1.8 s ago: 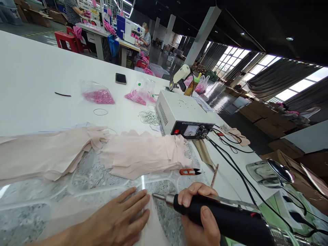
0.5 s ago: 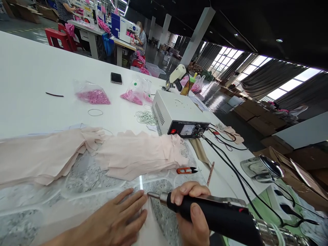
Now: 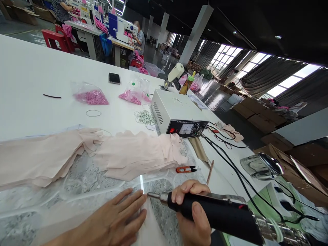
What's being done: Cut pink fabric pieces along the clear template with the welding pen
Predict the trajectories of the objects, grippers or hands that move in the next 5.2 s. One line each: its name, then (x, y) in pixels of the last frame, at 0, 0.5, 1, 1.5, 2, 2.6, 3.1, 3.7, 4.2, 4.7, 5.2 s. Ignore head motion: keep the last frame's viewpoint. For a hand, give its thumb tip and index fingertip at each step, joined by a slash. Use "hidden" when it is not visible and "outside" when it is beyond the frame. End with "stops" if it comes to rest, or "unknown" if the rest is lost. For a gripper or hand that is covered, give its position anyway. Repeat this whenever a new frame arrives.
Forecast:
black ultrasonic welding pen: (211, 214) (210, 213) (234, 228) (239, 232) (230, 230) (225, 225) (223, 225) (234, 234) (230, 234) outside outside
left hand: (134, 226)/(148, 214) (135, 225)/(148, 215) (135, 228)/(151, 207) (140, 226)/(152, 208) (147, 232)/(153, 211) (147, 235)/(152, 214) (147, 230)/(154, 212) (140, 223)/(153, 215) (148, 229)/(153, 216) (131, 220)/(155, 220) (138, 228)/(155, 221)
right hand: (197, 201)/(192, 195) (197, 200)/(192, 194) (216, 219)/(207, 210) (222, 221)/(212, 209) (214, 216)/(206, 204) (210, 214)/(204, 203) (202, 211)/(198, 205) (221, 222)/(212, 212) (209, 223)/(204, 215) (232, 241)/(221, 227) (223, 238)/(213, 227)

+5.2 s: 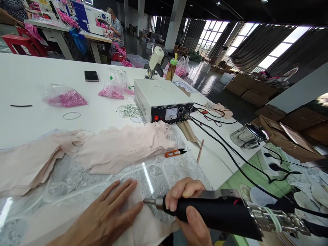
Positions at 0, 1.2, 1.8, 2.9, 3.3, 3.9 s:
black ultrasonic welding pen: (207, 213) (252, 232) (249, 235) (257, 241) stops
left hand: (128, 214)/(144, 205) (134, 217)/(145, 197) (136, 226)/(152, 203) (134, 239)/(153, 211) (132, 240)/(153, 212) (130, 238)/(155, 213)
right hand: (192, 205)/(186, 198) (232, 229)/(220, 211) (221, 240)/(223, 218) (238, 239)/(233, 229) unknown

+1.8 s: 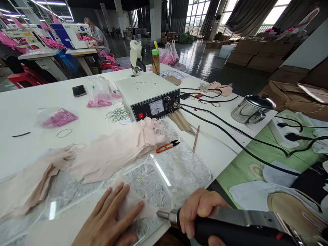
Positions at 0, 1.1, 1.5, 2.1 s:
black ultrasonic welding pen: (232, 231) (234, 239) stops
left hand: (132, 228)/(143, 204) (137, 239)/(148, 211) (136, 240)/(149, 212) (135, 238)/(151, 212)
right hand: (202, 239)/(201, 215) (215, 238)/(205, 229) unknown

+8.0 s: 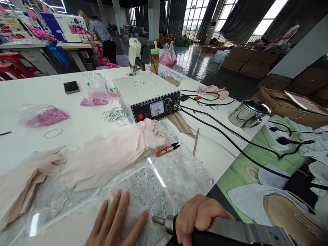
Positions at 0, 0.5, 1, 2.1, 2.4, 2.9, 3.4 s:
black ultrasonic welding pen: (228, 236) (225, 235) hidden hidden (177, 224) (170, 221) (168, 216)
right hand: (214, 236)/(202, 228) (220, 245)/(200, 231) unknown

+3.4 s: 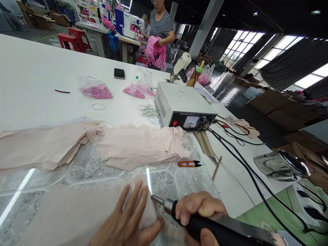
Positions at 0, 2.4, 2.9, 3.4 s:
black ultrasonic welding pen: (216, 228) hidden (261, 245) outside
pale pink fabric piece: hidden (136, 149) (129, 162) (88, 216)
left hand: (137, 223)/(166, 215) (142, 147)/(145, 140) (135, 188)/(123, 201) (101, 219)/(92, 237)

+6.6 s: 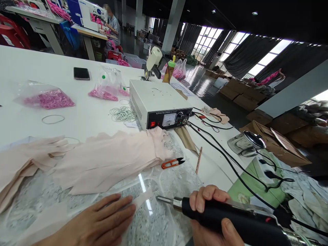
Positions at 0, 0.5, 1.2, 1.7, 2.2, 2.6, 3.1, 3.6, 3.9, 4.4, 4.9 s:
black ultrasonic welding pen: (225, 217) (221, 214) (218, 212) (218, 212) (216, 211) (215, 212) (212, 211) (208, 204) (206, 203) (201, 205) (191, 209)
left hand: (111, 231)/(133, 225) (111, 234)/(133, 225) (112, 232)/(134, 225) (113, 233)/(134, 226) (117, 233)/(138, 216) (118, 234)/(139, 217) (116, 233)/(138, 217) (117, 234)/(137, 216) (117, 235)/(138, 217) (118, 238)/(135, 224) (119, 236)/(135, 221)
right hand: (228, 217)/(216, 200) (225, 217)/(213, 199) (222, 215)/(211, 198) (222, 215)/(210, 198) (222, 213)/(210, 198) (219, 214)/(208, 199) (212, 210)/(204, 202) (209, 205)/(201, 195) (204, 202)/(198, 192) (202, 204)/(196, 195) (192, 207)/(185, 199)

